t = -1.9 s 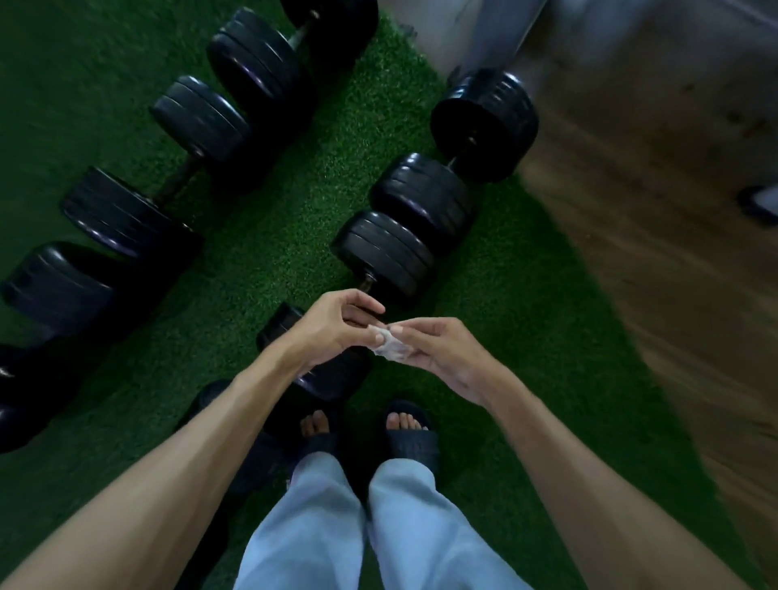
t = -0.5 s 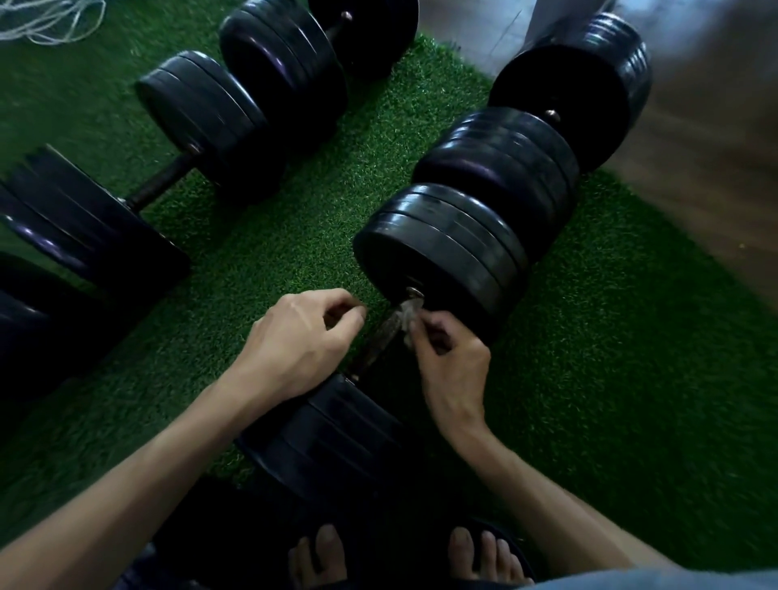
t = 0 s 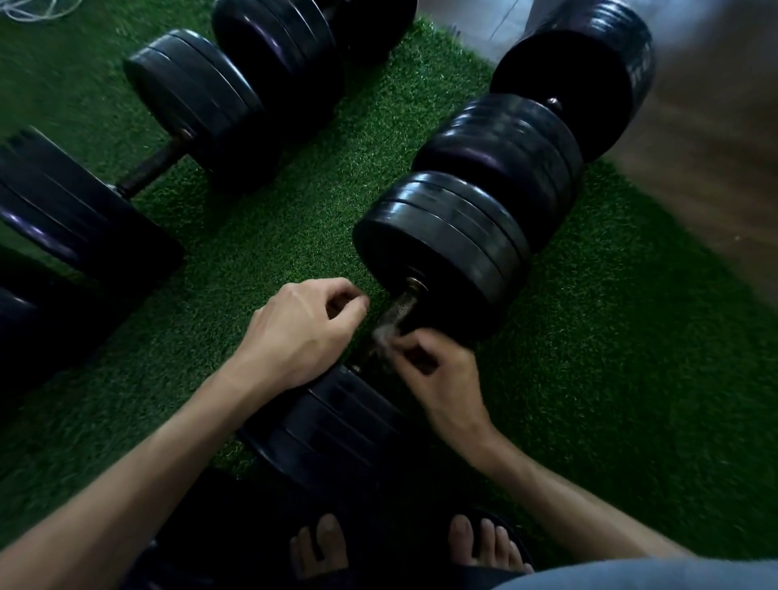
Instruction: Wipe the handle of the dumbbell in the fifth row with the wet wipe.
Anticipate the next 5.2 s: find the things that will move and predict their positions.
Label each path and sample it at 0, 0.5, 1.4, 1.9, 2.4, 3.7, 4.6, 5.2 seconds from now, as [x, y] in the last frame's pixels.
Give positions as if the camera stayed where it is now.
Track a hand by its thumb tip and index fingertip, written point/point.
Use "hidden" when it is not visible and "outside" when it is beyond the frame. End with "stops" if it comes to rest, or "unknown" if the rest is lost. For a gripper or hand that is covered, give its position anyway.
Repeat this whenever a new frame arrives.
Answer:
white wet wipe: [385, 336] [363, 365] [348, 362] [376, 386] [385, 381] [387, 338] [343, 353] [342, 349]
left hand: [369, 292]/[367, 299] [372, 292]/[369, 299] [341, 286]/[351, 308] [340, 288]/[355, 306] [341, 290]/[356, 305] [380, 323]/[390, 317] [341, 358]/[344, 362] [342, 353]/[358, 341]
right hand: [388, 353]/[389, 352] [374, 378]/[370, 370] [354, 364]/[349, 365] [369, 371]/[367, 379] [385, 371]/[378, 377] [380, 327]/[387, 321] [395, 325]/[390, 324] [400, 326]/[392, 325]

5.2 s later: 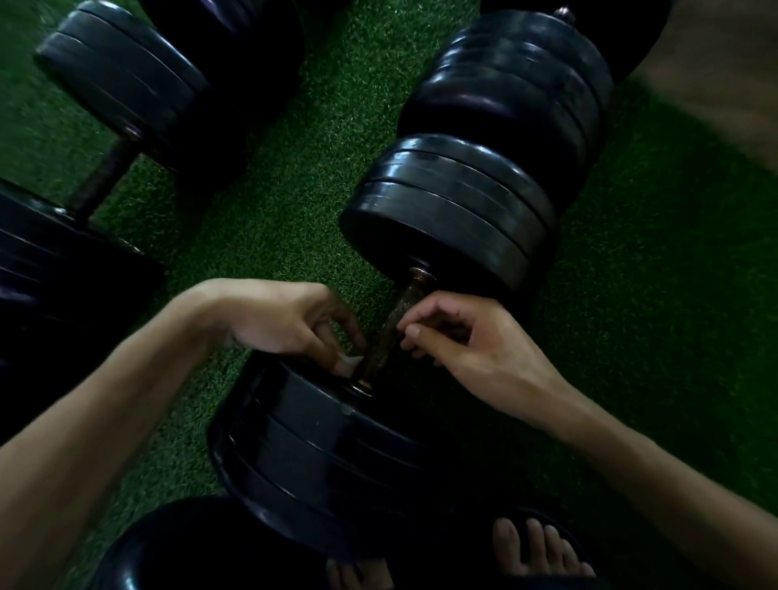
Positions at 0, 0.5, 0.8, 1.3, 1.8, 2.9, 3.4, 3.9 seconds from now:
white wet wipe: [348, 364] [348, 364] [349, 364] [349, 365] [375, 343] [429, 312] stops
left hand: [347, 370]/[365, 350] [355, 376]/[373, 331] [358, 376]/[371, 323] [360, 389]/[374, 323] [379, 353]/[379, 318] [380, 306]/[381, 307] stops
right hand: [410, 331]/[401, 331] [411, 331]/[401, 334] [412, 336]/[403, 339] [410, 335]/[401, 338] [400, 344]/[391, 325] [427, 311]/[428, 304] stops

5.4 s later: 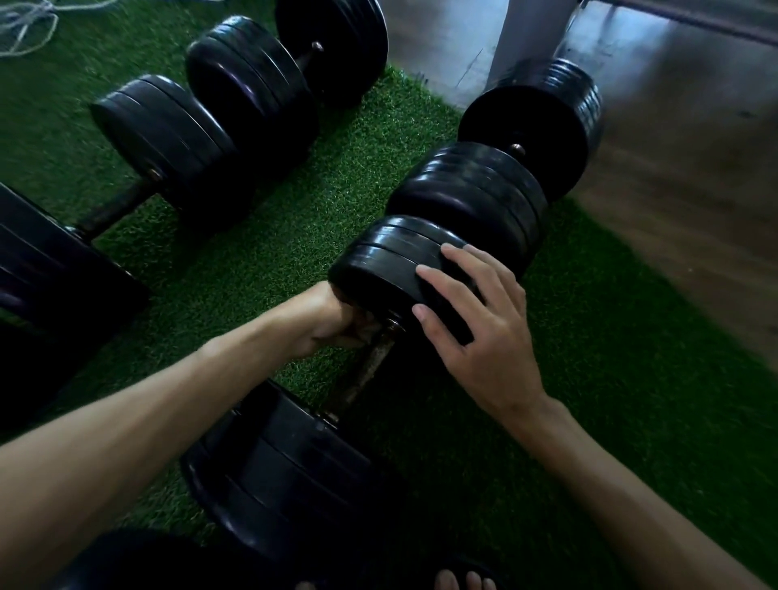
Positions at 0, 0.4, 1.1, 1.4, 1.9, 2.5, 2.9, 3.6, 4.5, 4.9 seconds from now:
white wet wipe: hidden [369, 330] [370, 333] [371, 337] [374, 345] [378, 355] [382, 368] [389, 330] [405, 363] [389, 363]
right hand: [422, 302]/[427, 265] [422, 303]/[427, 265] [423, 307]/[428, 265] [423, 305]/[427, 263] [423, 312]/[429, 264] [436, 326]/[438, 290] [404, 373]/[402, 352] [403, 343]/[396, 315] [411, 363]/[408, 338] [396, 363]/[395, 355]

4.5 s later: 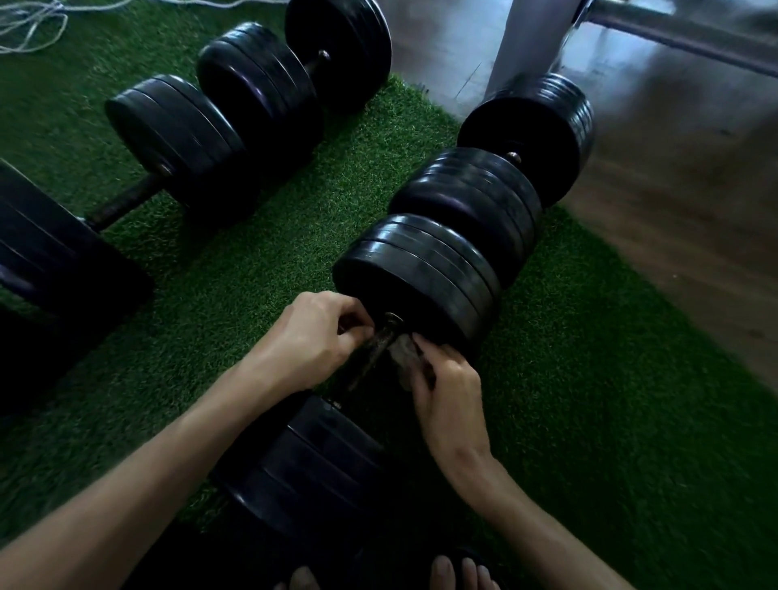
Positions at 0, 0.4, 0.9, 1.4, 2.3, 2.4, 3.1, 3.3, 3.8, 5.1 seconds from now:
white wet wipe: [405, 355] [389, 356] [392, 371] [391, 368] [388, 364] [387, 364] [380, 374] [377, 385] [370, 388] [364, 408]
left hand: [370, 326]/[374, 328] [365, 323]/[353, 337] stops
right hand: [411, 355]/[409, 332] [396, 356]/[396, 348] [401, 363]/[400, 352] [400, 363]/[393, 353] [394, 354]/[385, 348] [393, 353]/[384, 347] [386, 365]/[377, 355] [386, 380]/[377, 369] [376, 381]/[365, 377] [363, 405]/[352, 401]

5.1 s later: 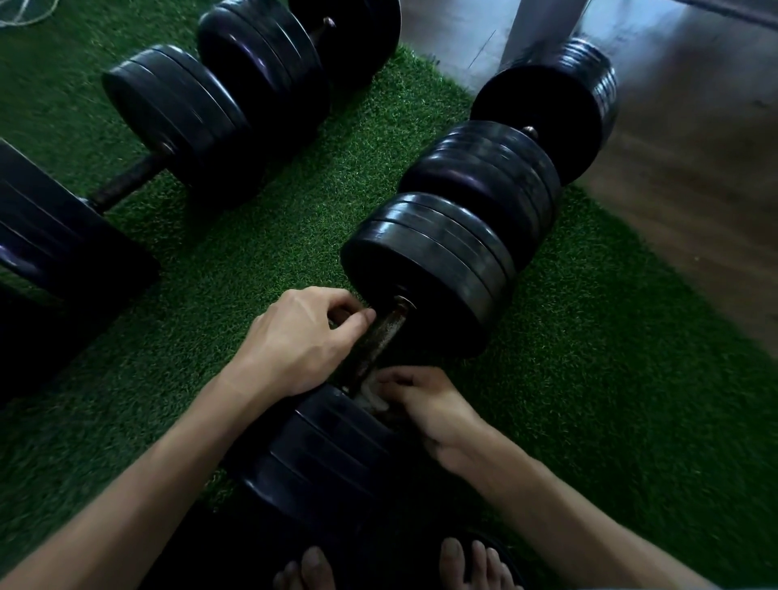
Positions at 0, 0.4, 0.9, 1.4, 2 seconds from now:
white wet wipe: [373, 393] [372, 391] [374, 394] [392, 366] [384, 356]
left hand: [376, 306]/[366, 318] [374, 307]/[367, 321] [376, 307]/[367, 319] [377, 308]/[368, 318] [388, 347]/[392, 339]
right hand: [372, 390]/[361, 386] [371, 390]/[358, 386] [378, 392]/[365, 384] [399, 367]/[388, 358] [394, 345]/[399, 336]

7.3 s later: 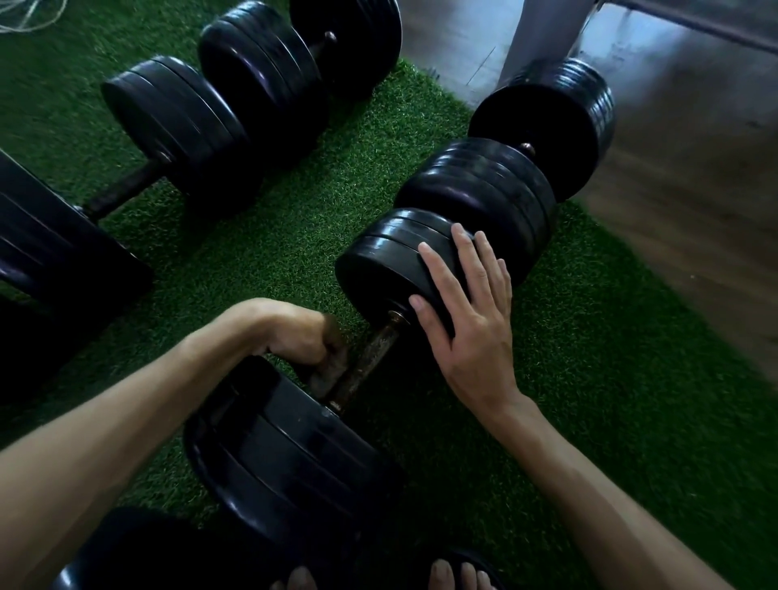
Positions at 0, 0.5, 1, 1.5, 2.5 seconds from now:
white wet wipe: hidden [350, 340] [352, 339] [365, 328] [398, 324]
right hand: [420, 290]/[432, 243] [421, 289]/[433, 242] [422, 290]/[434, 242] [422, 291]/[434, 242] [415, 340]/[412, 322]

